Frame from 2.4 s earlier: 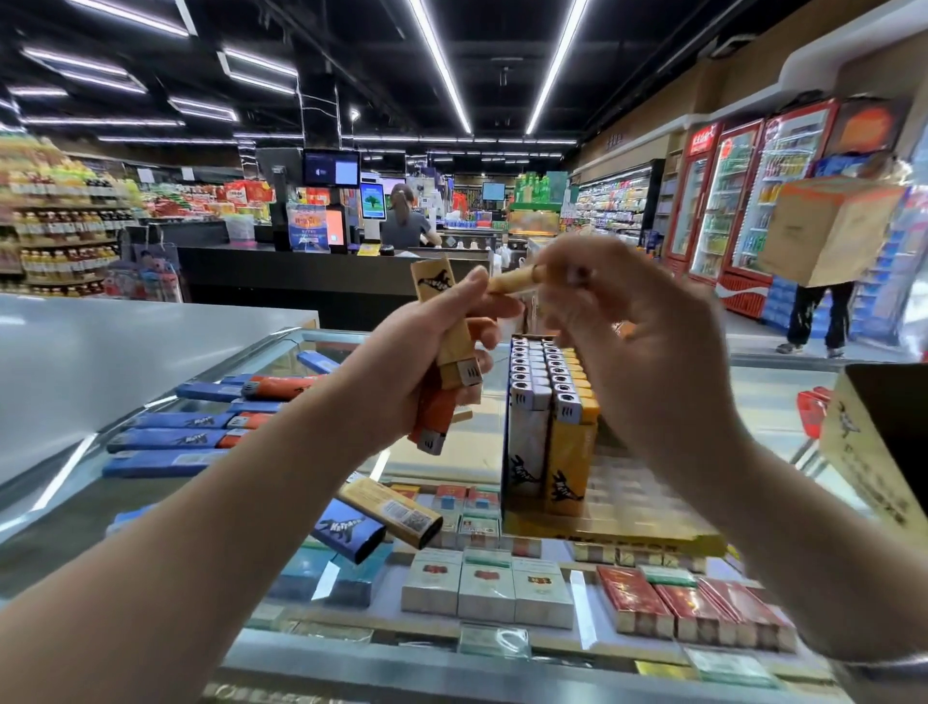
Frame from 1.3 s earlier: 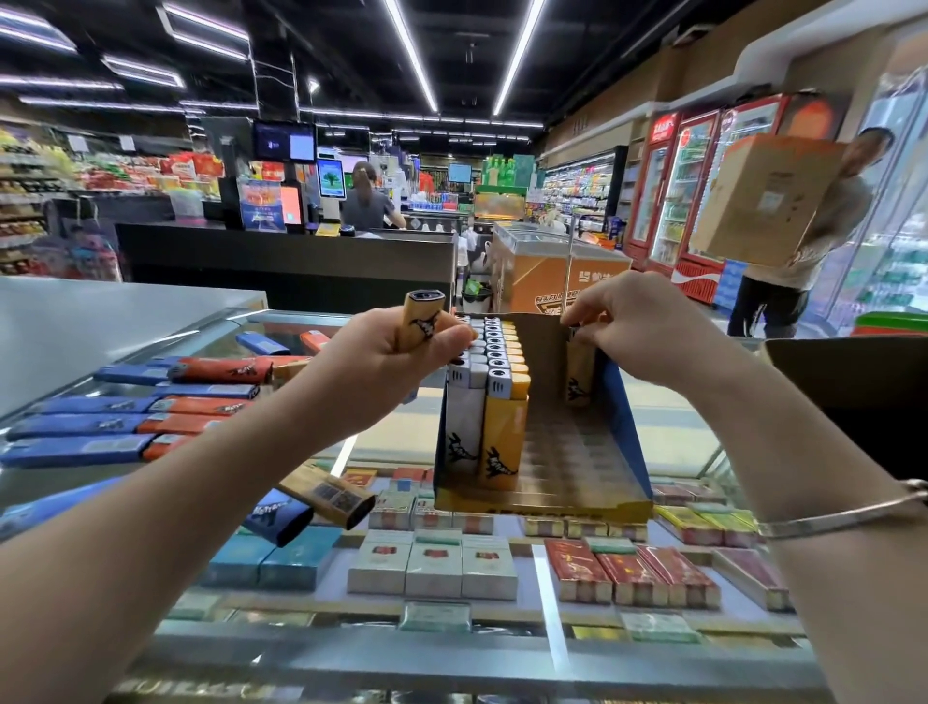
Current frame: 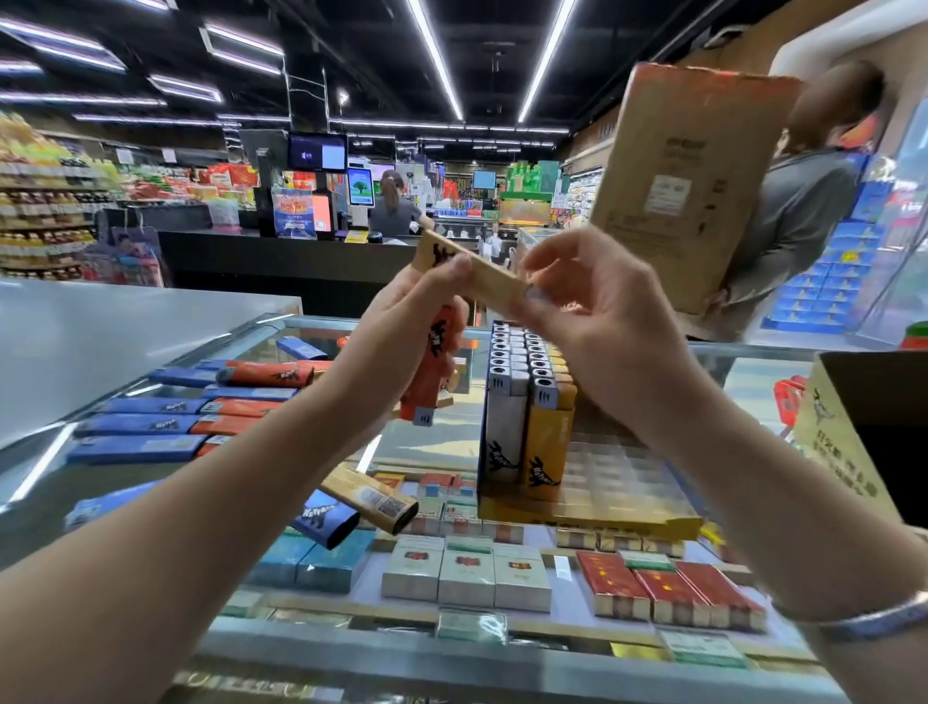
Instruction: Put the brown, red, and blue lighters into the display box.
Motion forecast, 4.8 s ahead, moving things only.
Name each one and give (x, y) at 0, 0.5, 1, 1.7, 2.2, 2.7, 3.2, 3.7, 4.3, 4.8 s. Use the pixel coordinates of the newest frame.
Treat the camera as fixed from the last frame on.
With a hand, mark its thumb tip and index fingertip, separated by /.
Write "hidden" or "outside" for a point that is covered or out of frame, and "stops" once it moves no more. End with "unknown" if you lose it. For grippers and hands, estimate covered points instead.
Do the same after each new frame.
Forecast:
brown lighter: (471, 271) (632, 337) (628, 377) (644, 386) stops
red lighter: (429, 366) (445, 388) (445, 378) (482, 296) (595, 272) (576, 361) (575, 362) (570, 365) (555, 365) (533, 371)
left hand: (470, 263)/(478, 290) (459, 315)/(481, 305) (445, 297)/(469, 297) (441, 273)/(465, 266) (547, 353)/(547, 298) (560, 421)/(574, 352) (558, 417)/(574, 350) (556, 410)/(573, 343) (330, 474)/(401, 450) (337, 541)/(412, 481)
right hand: (506, 304)/(518, 275) (625, 289)/(604, 268) (613, 340)/(597, 332) (547, 285)/(546, 286) (625, 238)/(614, 211) (573, 331)/(558, 312) (577, 329)/(565, 320) (589, 342)/(554, 325) (581, 340)/(566, 326) (559, 350)/(539, 330)

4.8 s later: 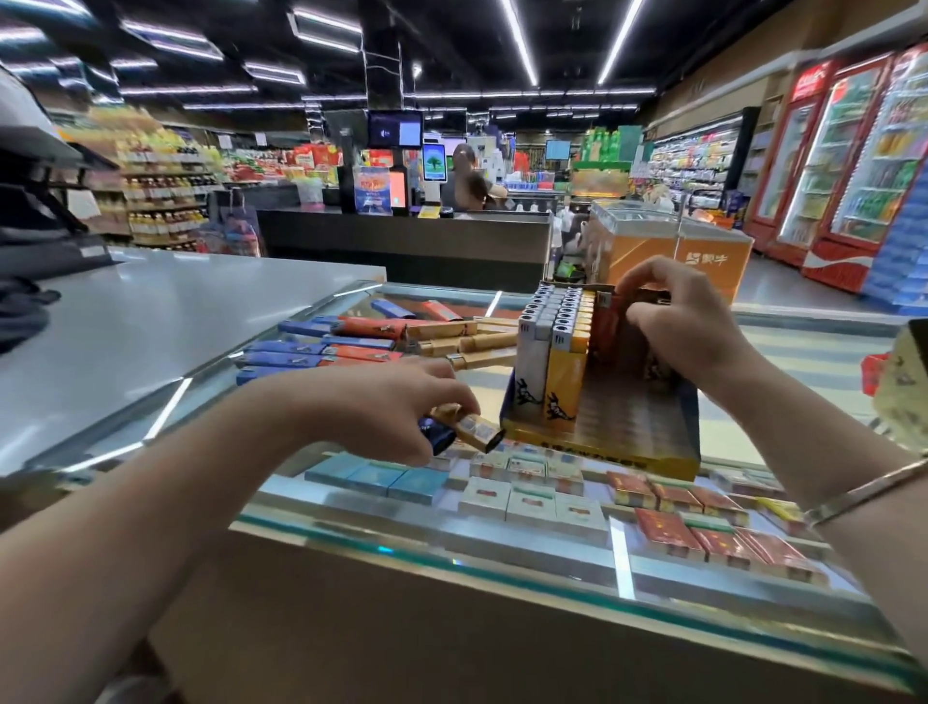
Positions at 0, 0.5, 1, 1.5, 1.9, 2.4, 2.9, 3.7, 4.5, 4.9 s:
brown lighter: (467, 425) (459, 420) (400, 344) (441, 363) (507, 187) (536, 178) (523, 201) (502, 207) (607, 283) (657, 255)
blue lighter: (434, 434) (426, 434) (373, 348) (421, 365) (483, 224) (527, 220) (506, 246) (494, 264) (563, 275) (545, 260)
red lighter: (382, 366) (382, 366) (382, 366) (460, 305) (529, 251) (607, 216) (617, 310) (602, 325) (611, 322) (611, 322)
left hand: (434, 455)/(493, 416) (419, 453)/(476, 413) (389, 376)/(395, 352) (429, 383)/(430, 368) (520, 214)/(516, 189) (577, 204)/(561, 185) (554, 210)/(551, 208) (530, 195)/(533, 208) (620, 309)/(647, 261) (605, 262)/(591, 252)
right hand: (629, 311)/(611, 292) (625, 311)/(606, 295) (620, 314)/(601, 299) (620, 316)/(601, 304) (605, 275)/(595, 260) (629, 241)/(629, 219) (622, 284)/(614, 256) (605, 289)/(593, 275) (592, 263)/(572, 259) (688, 222)/(671, 201)

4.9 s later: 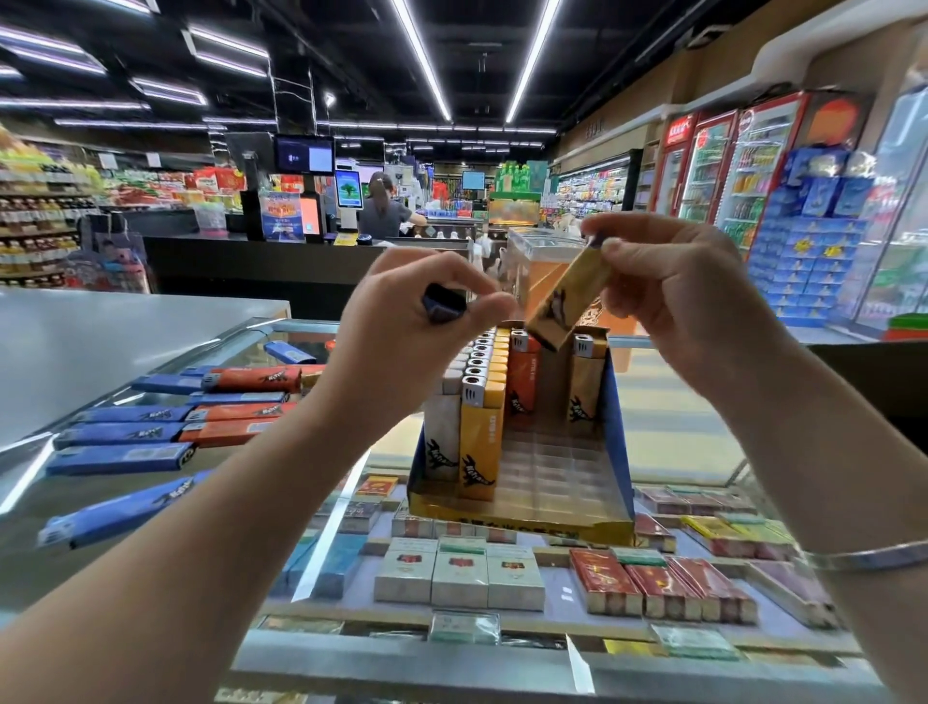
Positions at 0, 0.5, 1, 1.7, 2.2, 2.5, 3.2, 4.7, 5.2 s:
brown lighter: (570, 292) (585, 367) (587, 387) (581, 398) stops
blue lighter: (444, 303) (397, 271) (416, 292) (474, 281) (523, 318) (571, 303) (553, 362) (540, 376) (540, 376)
blue lighter: (119, 511) (119, 511) (119, 511) (119, 511) (119, 511) (119, 511) (119, 511) (119, 511) (141, 514)
left hand: (515, 302)/(500, 289) (448, 220)/(432, 288) (404, 244)/(405, 244) (461, 281)/(439, 270) (537, 357)/(529, 299) (549, 354)/(544, 319) (547, 365)/(553, 370) (386, 345)/(411, 299) (178, 509)/(181, 457)
right hand: (598, 255)/(579, 233) (573, 327)/(543, 312) (583, 342)/(560, 338) (521, 281)/(519, 287) (556, 289)/(566, 277) (590, 254)/(571, 231) (561, 324)/(537, 312) (529, 365)/(529, 321) (530, 361)/(524, 326)

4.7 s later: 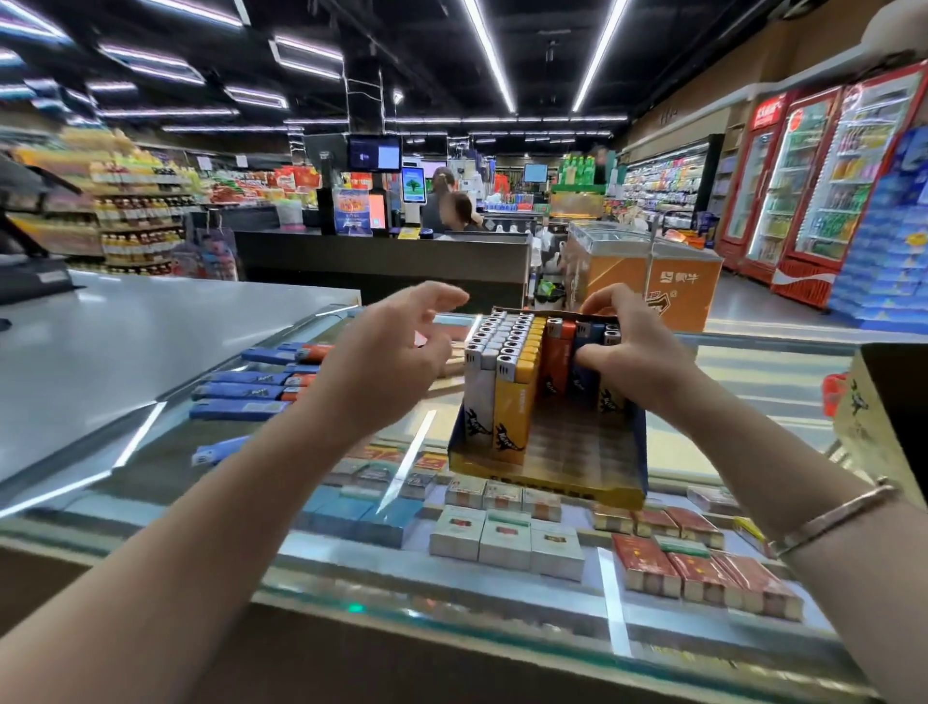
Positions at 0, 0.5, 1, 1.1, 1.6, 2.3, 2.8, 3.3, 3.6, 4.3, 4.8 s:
blue lighter: (222, 451) (271, 442) (262, 409) (266, 409) (301, 412) (363, 411) (429, 265) (497, 245) (485, 251) (457, 274) (466, 281)
blue lighter: (239, 409) hidden hidden hidden (315, 417) (375, 406) (448, 253) (514, 231) (507, 244) (484, 253) (496, 259)
red lighter: (324, 398) (324, 398) (324, 398) (324, 398) (324, 398) (387, 417) (477, 247) (555, 248) (546, 244) (580, 312) (553, 362)
left hand: (449, 328)/(471, 290) (280, 454)/(281, 414) (251, 412)/(258, 403) (255, 411)/(265, 394) (313, 425)/(330, 406) (376, 440)/(382, 417) (472, 283)/(469, 275) (552, 257)/(555, 232) (543, 261)/(544, 241) (490, 221)/(501, 244) (499, 231)/(509, 254)
right hand: (576, 353)/(577, 312) (577, 349)/(573, 317) (578, 351)/(573, 319) (578, 352)/(573, 317) (579, 351)/(572, 320) (576, 353)/(571, 322) (576, 348)/(569, 320) (551, 313)/(552, 294) (538, 304)/(544, 282) (589, 283)/(590, 260) (555, 335)/(545, 314)

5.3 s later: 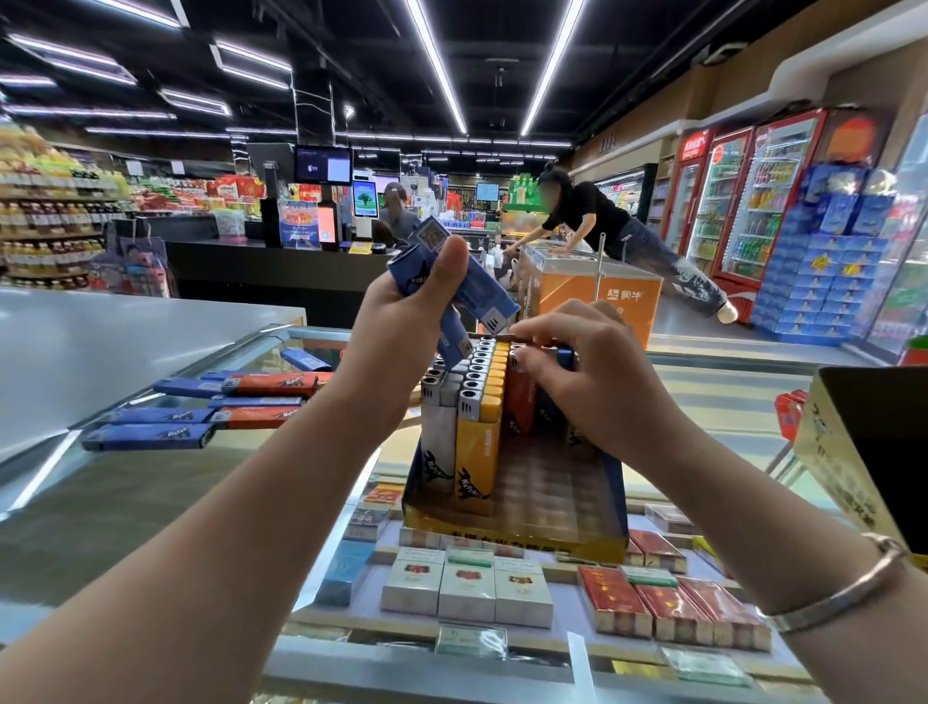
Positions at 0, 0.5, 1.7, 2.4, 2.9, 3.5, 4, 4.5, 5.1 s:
blue lighter: (429, 302) (454, 309) (450, 309) (454, 306) (491, 302) (520, 305) (560, 371) (554, 378) (557, 387)
blue lighter: (467, 276) (493, 284) (556, 380) (553, 393) (557, 399) (557, 399) hidden hidden hidden
left hand: (463, 242)/(477, 285) (491, 250)/(515, 286) (461, 253)/(462, 294) (473, 259)/(468, 293) (526, 300)/(504, 285) (528, 336)/(519, 302) (553, 370)/(557, 359) (544, 364)/(555, 362) (516, 364)/(547, 359)
right hand: (514, 344)/(506, 318) (508, 339)/(494, 277) (549, 336)/(541, 312) (545, 349)/(536, 337) (501, 330)/(512, 301) (554, 301)/(561, 277) (556, 322)/(536, 300) (558, 333)/(555, 330) (544, 343)/(543, 324)

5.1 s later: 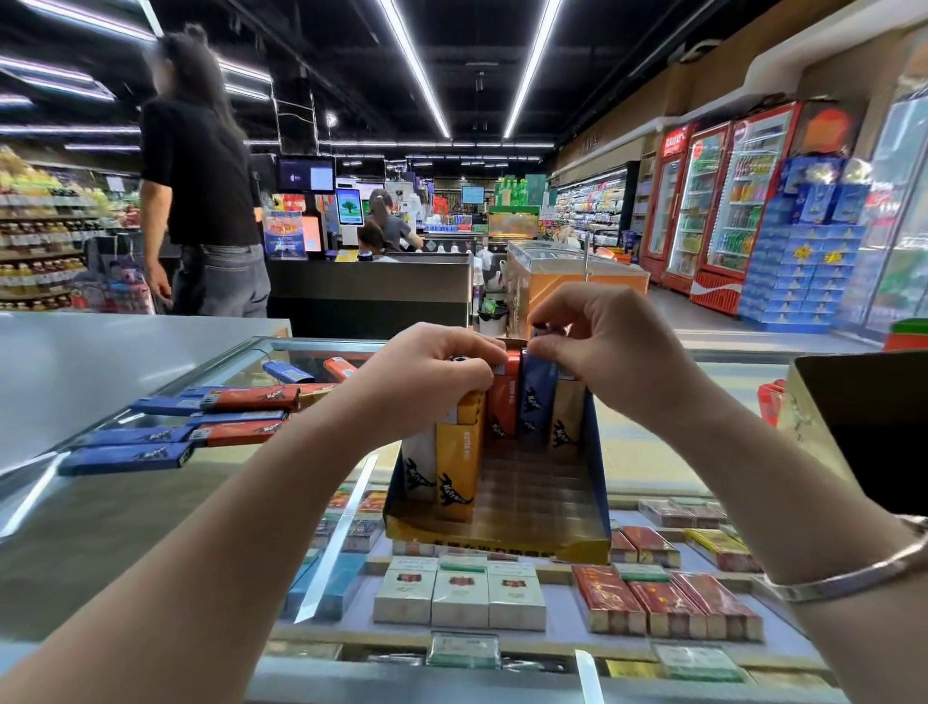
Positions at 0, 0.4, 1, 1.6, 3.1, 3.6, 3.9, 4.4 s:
red lighter: (239, 433) (239, 433) (239, 433) (257, 435) (389, 414) (341, 255) (447, 217) (432, 245)
brown lighter: hidden hidden hidden (337, 397) hidden (379, 236) (487, 233) (527, 246)
brown lighter: hidden hidden hidden (342, 415) hidden (373, 318) (464, 290) (457, 301)
left hand: (496, 368)/(525, 362) (497, 367)/(529, 361) (430, 296)/(451, 298) (244, 426)/(292, 397) (409, 443)/(399, 421) (404, 275)/(397, 277) (501, 253)/(506, 228) (502, 259)/(508, 254)
right hand: (523, 346)/(521, 327) (519, 371)/(522, 359) (512, 377)/(519, 357) (509, 382)/(515, 352) (507, 379)/(513, 351) (502, 361)/(509, 350) (496, 305)/(501, 294) (513, 303)/(517, 292)

